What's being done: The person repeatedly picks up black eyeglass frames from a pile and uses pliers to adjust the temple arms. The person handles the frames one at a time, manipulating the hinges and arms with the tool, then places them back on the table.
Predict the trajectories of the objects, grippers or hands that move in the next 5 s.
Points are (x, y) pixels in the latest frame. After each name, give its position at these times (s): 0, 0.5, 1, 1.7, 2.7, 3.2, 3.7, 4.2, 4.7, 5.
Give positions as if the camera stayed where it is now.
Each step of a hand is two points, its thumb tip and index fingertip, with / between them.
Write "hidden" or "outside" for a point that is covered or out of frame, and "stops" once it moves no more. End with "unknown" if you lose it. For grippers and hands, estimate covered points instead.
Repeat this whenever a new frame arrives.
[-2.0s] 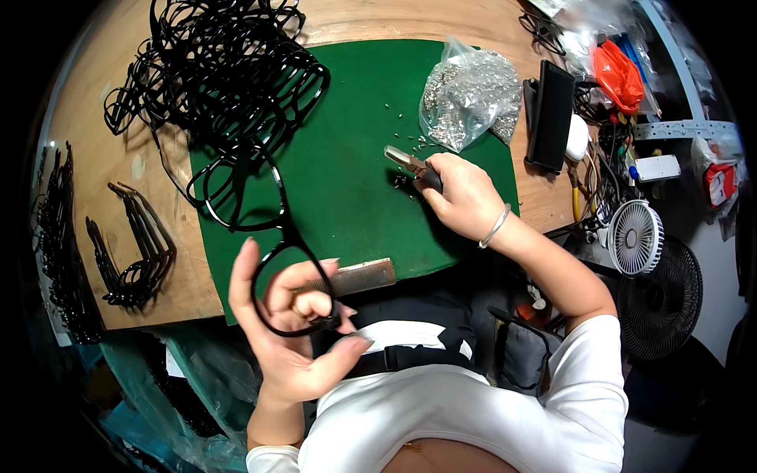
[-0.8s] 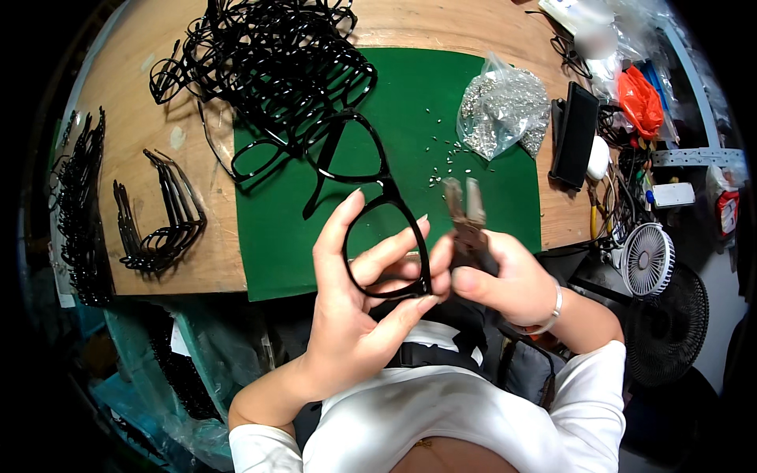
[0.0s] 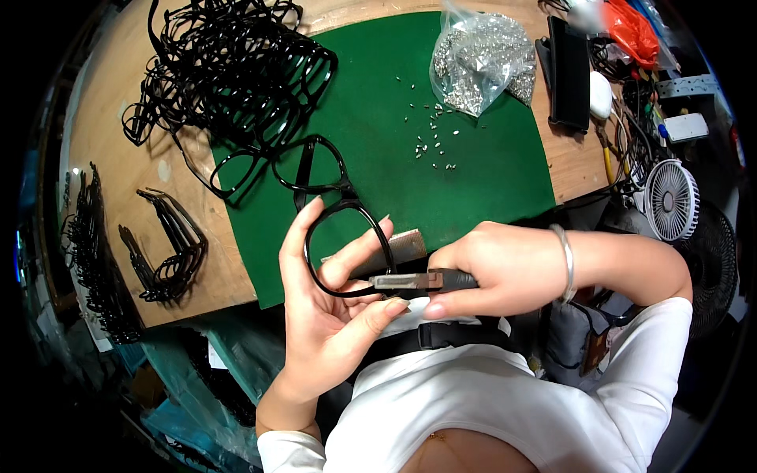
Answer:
pliers with dark handles: (431, 280) (444, 206) (439, 173) (439, 209) (451, 276) (437, 270) (421, 222) (428, 206) (419, 214) (431, 205)
black eyeglass frame: (345, 194) (321, 246) (374, 292) (410, 274) (402, 336) (406, 337) (330, 324) (181, 249) (182, 281) (141, 299)
nested stack of black eyeglass frames: (173, 272) (173, 272) (173, 272) (173, 272) (173, 272) (173, 272) (173, 272) (173, 272) (177, 291) (138, 308)
left hand: (400, 298)/(313, 203) (365, 321)/(295, 257) (356, 293)/(364, 279) (427, 283)/(391, 233) (398, 347)/(401, 287) (403, 340)/(397, 278) (325, 334)/(303, 267) (183, 265)/(168, 243) (189, 284)/(172, 275) (144, 304)/(134, 295)
right hand: (434, 317)/(459, 295) (454, 221)/(448, 185) (456, 185)/(455, 171) (412, 235)/(419, 221) (446, 313)/(446, 287) (439, 291)/(455, 265) (423, 244)/(423, 216) (425, 229)/(430, 208) (424, 231)/(421, 213) (432, 223)/(430, 205)

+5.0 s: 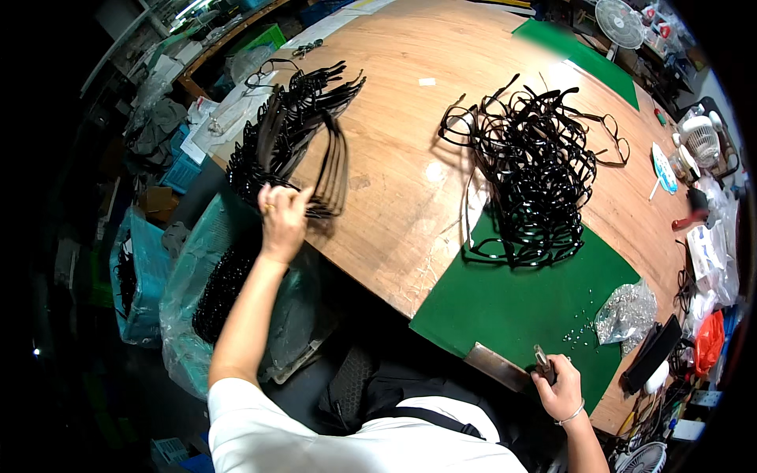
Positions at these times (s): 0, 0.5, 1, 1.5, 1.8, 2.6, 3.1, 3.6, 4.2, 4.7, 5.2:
pliers with dark handles: (545, 367) (583, 355) (567, 377) (553, 366) (568, 340) (569, 341) (560, 340) (577, 379) (547, 401) (526, 402) (551, 366)
nested stack of black eyeglass frames: (298, 199) (263, 186) (286, 181) stops
black eyeglass frame: hidden hidden hidden (586, 306) (533, 335) (533, 317) (552, 323) (549, 318) (555, 324) (552, 331) (522, 333)
left hand: (304, 203)/(308, 189) (267, 199)/(271, 171) (530, 246)/(531, 240) (563, 284)/(556, 291) (511, 393)/(513, 326) (519, 388)/(516, 306) (532, 390)/(543, 319) (536, 389)/(543, 326) (529, 394)/(535, 316) (527, 394)/(533, 319) (510, 386)/(503, 320)
right hand: (536, 375)/(545, 365) (567, 364)/(567, 353) (553, 382)/(556, 377) (556, 379)/(574, 352) (566, 356)/(570, 350) (563, 358)/(571, 352) (561, 357)/(569, 351) (551, 381)/(552, 378) (541, 415)/(533, 412) (521, 412)/(529, 414) (548, 378)/(566, 353)

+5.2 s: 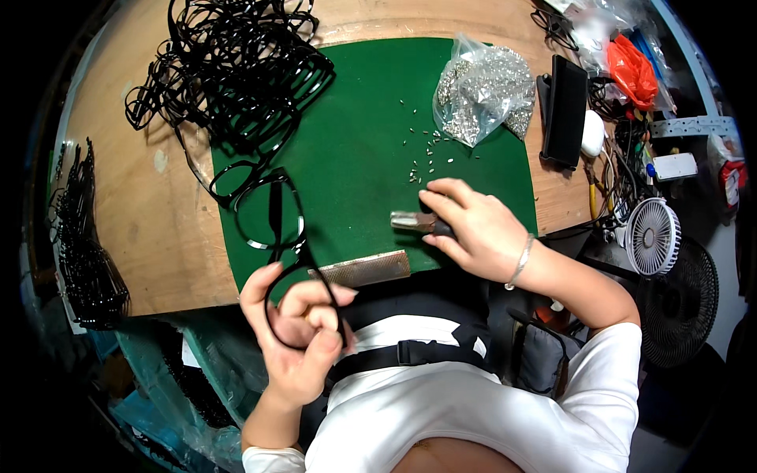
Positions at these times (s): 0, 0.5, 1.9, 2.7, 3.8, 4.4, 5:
pliers with dark handles: (426, 222) (420, 159) (408, 217) (424, 284) (436, 222) (408, 168) (440, 251)
black eyeglass frame: (304, 252) (366, 296) (396, 340) (393, 350) (208, 244) (204, 288) (204, 288)
black eyeglass frame: (260, 167) (260, 167) (260, 167) (260, 167) (260, 167) (261, 240) (337, 205)
left hand: (341, 329)/(274, 256) (332, 320)/(355, 285) (397, 334)/(382, 265) (389, 352)/(394, 295) (217, 219)/(204, 189) (277, 316)/(240, 272) (399, 288)/(308, 230)
right hand: (436, 237)/(433, 194) (430, 180)/(435, 169) (387, 257)/(387, 267) (421, 310)/(442, 284) (425, 254)/(434, 237) (420, 186)/(428, 176) (401, 280)/(407, 265)

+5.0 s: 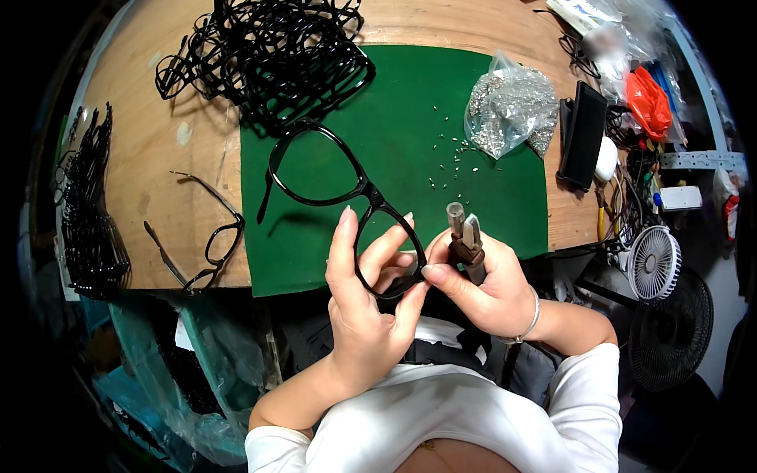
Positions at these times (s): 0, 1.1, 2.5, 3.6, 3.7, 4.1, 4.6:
pliers with dark handles: (466, 250) (434, 307) (446, 166) (452, 208) (451, 211) (456, 206) (464, 235)
black eyeglass frame: (373, 195) (380, 205) (394, 306) (425, 330) (426, 334) (421, 326) (401, 340)
left hand: (421, 283)/(347, 214) (405, 319)/(342, 209) (393, 296)/(393, 277) (423, 328)/(418, 257) (425, 331)/(418, 257) (420, 327)/(414, 259) (398, 341)/(401, 278)
right hand: (427, 274)/(433, 261) (437, 337)/(449, 313) (450, 189)/(456, 178) (425, 248)/(429, 260) (428, 250)/(430, 261) (423, 257)/(429, 261) (442, 284)/(445, 279)

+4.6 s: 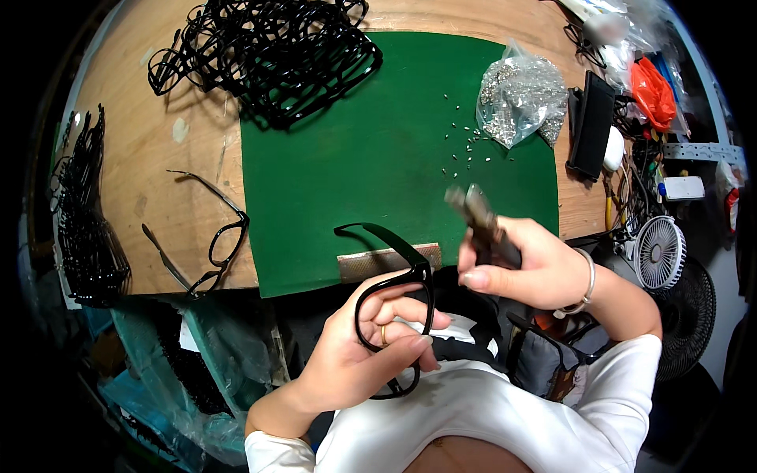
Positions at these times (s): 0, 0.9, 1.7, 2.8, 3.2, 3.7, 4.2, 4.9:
pliers with dark handles: (486, 229) (471, 238) (467, 213) (469, 167) (499, 224) (472, 222) (483, 301) (471, 283)
black eyeglass frame: (422, 341) (410, 339) (204, 221) (198, 249) stops
black eyeglass frame: hidden hidden hidden (363, 204) (391, 182) (403, 186) (393, 190) (387, 190)
left hand: (419, 342)/(420, 275) (420, 331)/(418, 275) (225, 189)/(206, 165) (386, 286)/(327, 224) (438, 295)/(346, 197) (439, 287)/(367, 207) (434, 318)/(345, 207) (426, 307)/(346, 205)
right hand: (465, 282)/(466, 275) (471, 263)/(473, 242) (459, 237)/(467, 222) (477, 189)/(484, 184) (467, 252)/(474, 241) (445, 269)/(446, 266) (476, 331)/(467, 310) (474, 317)/(474, 290)

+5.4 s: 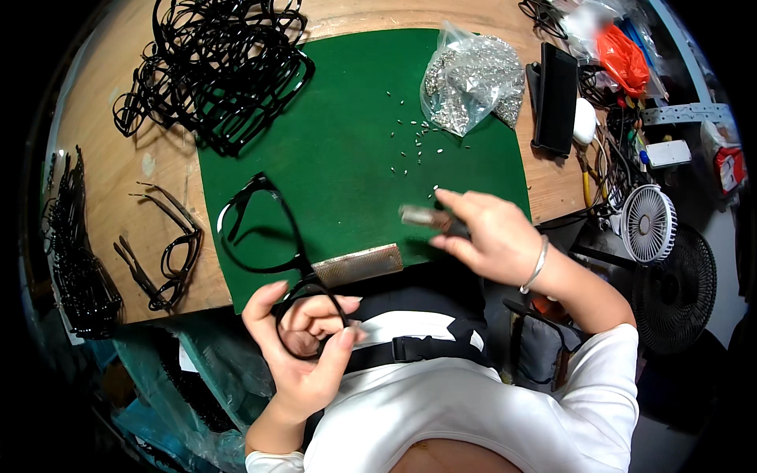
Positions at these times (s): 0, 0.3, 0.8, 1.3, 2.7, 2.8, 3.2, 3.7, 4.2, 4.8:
pliers with dark handles: (439, 221) (439, 184) (433, 223) (412, 203) (415, 212) (411, 220) (423, 215) (463, 198) (438, 176) (428, 243)
black eyeglass frame: (304, 266) (353, 273) (391, 306) (395, 331) (254, 270) (216, 259) (167, 250) (167, 258) (168, 267) (168, 267)
black eyeglass frame: hidden hidden hidden hidden hidden hidden hidden (247, 67) (281, 233) (312, 198)
left hand: (349, 328)/(279, 269) (374, 340)/(331, 253) (395, 300)/(367, 245) (396, 326)/(381, 257) (261, 274)/(247, 239) (219, 256)/(214, 230) (198, 208)/(177, 183) (185, 127)/(208, 136) (340, 317)/(243, 241) (391, 282)/(289, 222)
right hand: (444, 234)/(447, 198) (442, 202)/(448, 190) (390, 248)/(399, 239) (391, 254)/(398, 263) (405, 242)/(416, 223) (404, 246)/(415, 225) (409, 242)/(419, 228) (460, 218)/(465, 207) (450, 192)/(452, 182) (396, 270)/(401, 255)

